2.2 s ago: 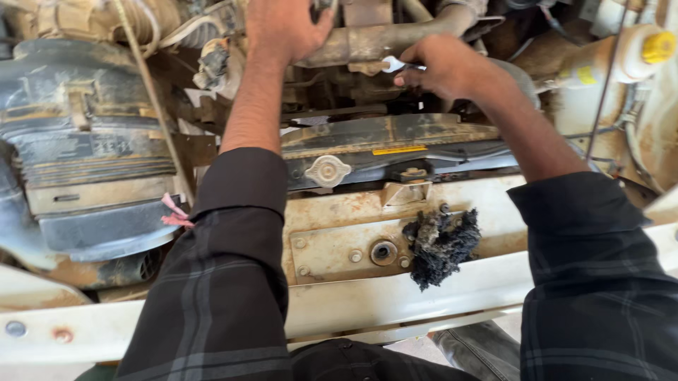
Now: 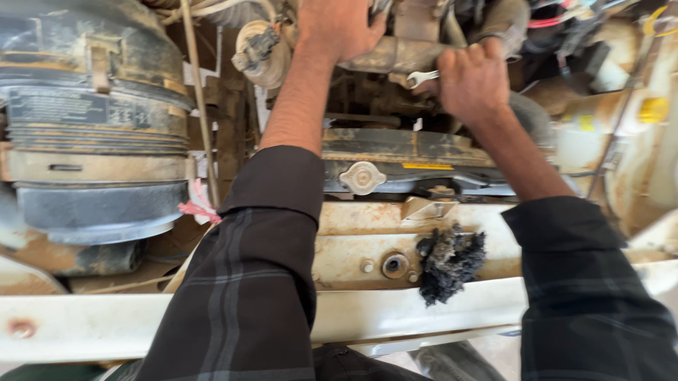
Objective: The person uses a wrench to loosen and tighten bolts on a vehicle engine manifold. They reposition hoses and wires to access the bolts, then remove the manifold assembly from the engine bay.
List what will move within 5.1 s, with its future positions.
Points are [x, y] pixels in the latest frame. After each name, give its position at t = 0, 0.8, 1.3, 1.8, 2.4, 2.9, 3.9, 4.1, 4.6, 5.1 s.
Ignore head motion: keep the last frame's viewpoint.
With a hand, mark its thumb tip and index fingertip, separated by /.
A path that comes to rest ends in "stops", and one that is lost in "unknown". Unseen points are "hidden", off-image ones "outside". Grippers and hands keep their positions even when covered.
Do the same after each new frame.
silver open-end wrench: [430, 76] [431, 83] [437, 76] [432, 79] [436, 81] [435, 80] [435, 83] [436, 84] [433, 90] [436, 85]
left hand: [383, 21]/[363, 9] [383, 21]/[360, 10] [383, 14]/[361, 7] [379, 15]/[363, 2] [383, 16]/[359, 21] [383, 6]/[358, 13] [389, 10]/[359, 20] [389, 13]/[357, 24] stops
right hand: [415, 87]/[454, 75] [414, 94]/[452, 88] [429, 85]/[461, 84] [426, 86]/[462, 84] [426, 81]/[460, 87] [418, 91]/[458, 86] [430, 82]/[460, 84] [425, 87]/[458, 85] [431, 86]/[461, 87] [422, 90]/[461, 88]

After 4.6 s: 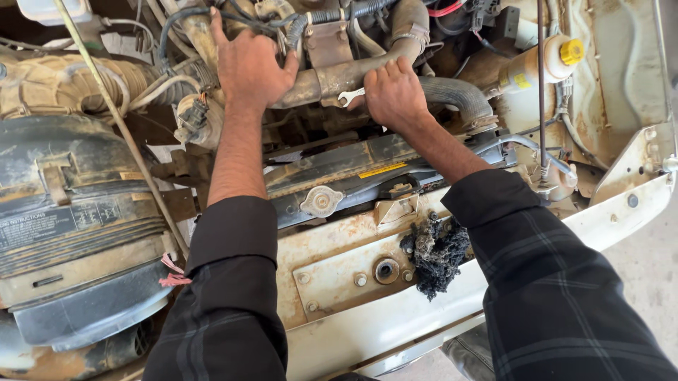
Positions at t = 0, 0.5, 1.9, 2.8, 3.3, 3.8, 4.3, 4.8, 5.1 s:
silver open-end wrench: [358, 94] [358, 89] [372, 44] [360, 41] [362, 39] [361, 33] [351, 38] [356, 38] [355, 32]
right hand: [354, 92]/[380, 83] [347, 97]/[380, 85] [382, 34]/[389, 29] [362, 45]/[366, 38] [365, 45]/[367, 33] [359, 31]/[369, 33] [353, 27]/[380, 42] [354, 35]/[379, 35] [355, 29]/[381, 34]

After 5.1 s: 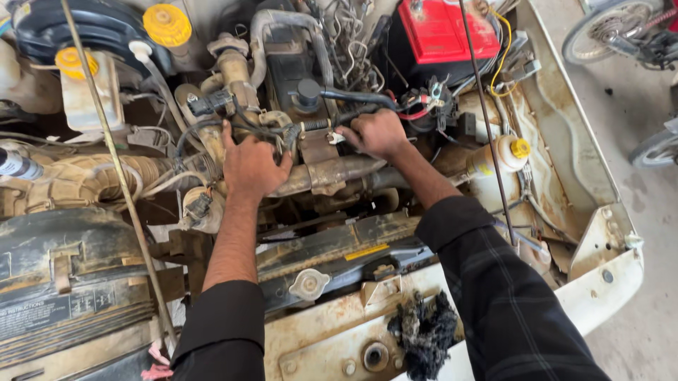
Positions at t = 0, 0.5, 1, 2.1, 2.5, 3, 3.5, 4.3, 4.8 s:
silver open-end wrench: [339, 138] [353, 131] [343, 146] [342, 141] [341, 144] [335, 147] [336, 148] [360, 137] [354, 133]
right hand: [339, 136]/[361, 138] [350, 124]/[371, 132] [346, 151]/[350, 146] [346, 144]/[359, 146] [347, 144]/[356, 144] [341, 159]/[343, 161] [337, 156]/[346, 162] [354, 142]/[367, 131] [349, 140]/[366, 127]

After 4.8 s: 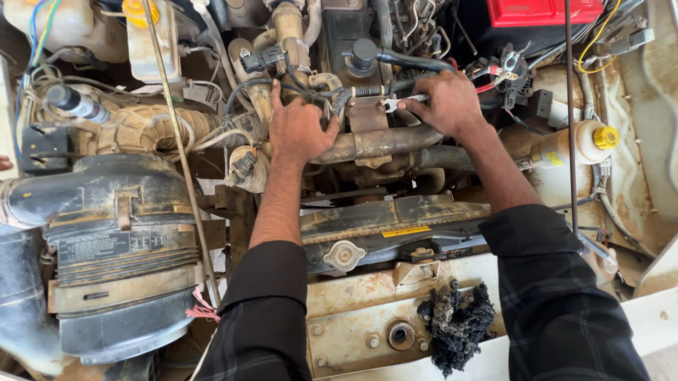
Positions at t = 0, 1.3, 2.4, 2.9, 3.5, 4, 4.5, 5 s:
silver open-end wrench: [406, 102] [396, 125] [388, 120] [389, 120] [371, 127] [388, 124] [385, 114] [362, 132]
right hand: [399, 109]/[419, 95] [398, 130]/[405, 117] [391, 129]/[390, 110] [386, 124]/[406, 128] [377, 134]/[380, 143] [396, 122]/[405, 139] [385, 121]/[405, 140] [364, 126]/[377, 142]

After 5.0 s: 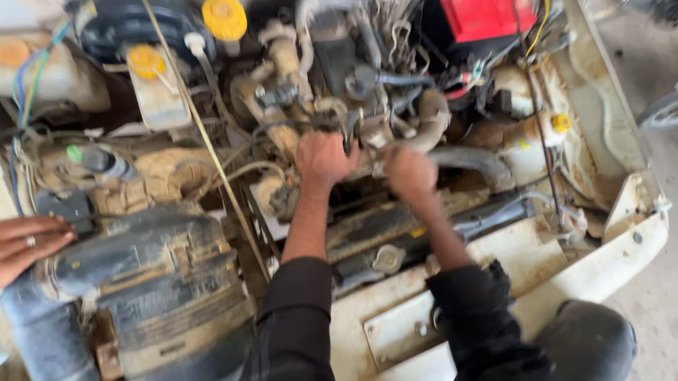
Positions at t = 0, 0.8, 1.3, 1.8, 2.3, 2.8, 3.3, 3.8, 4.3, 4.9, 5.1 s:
silver open-end wrench: [381, 146] [396, 131] [392, 130] [393, 135] [399, 136] [402, 126] [407, 132] [397, 130] [400, 132] [408, 122] [411, 118]
right hand: [385, 141]/[394, 153] [400, 134]/[409, 149] [393, 134]/[401, 151] [392, 143]/[404, 153] [406, 158]/[400, 142] [392, 174]/[397, 163] [396, 191]/[408, 175] [364, 172]/[386, 167] [357, 161]/[379, 167] [374, 143]/[394, 148] [383, 116]/[395, 124]

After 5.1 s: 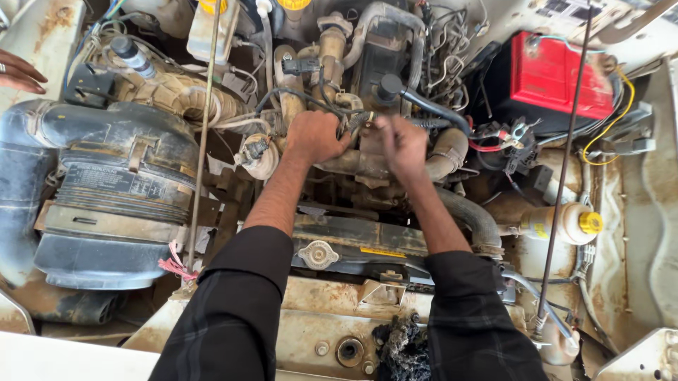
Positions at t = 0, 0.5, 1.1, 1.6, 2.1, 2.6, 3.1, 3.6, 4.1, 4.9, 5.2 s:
silver open-end wrench: [404, 133] [415, 129] [384, 134] [377, 139] [372, 138] [375, 138] [377, 132] [394, 134] [374, 148] [365, 149] [369, 143]
right hand: [377, 119]/[387, 134] [421, 103]/[420, 119] [391, 140]/[396, 137] [381, 140]/[394, 142] [365, 136]/[381, 139] [379, 123]/[393, 119] [379, 125]/[401, 131] [399, 135]/[408, 134] [377, 157]/[378, 142] [364, 154]/[369, 152] [364, 157]/[378, 141]

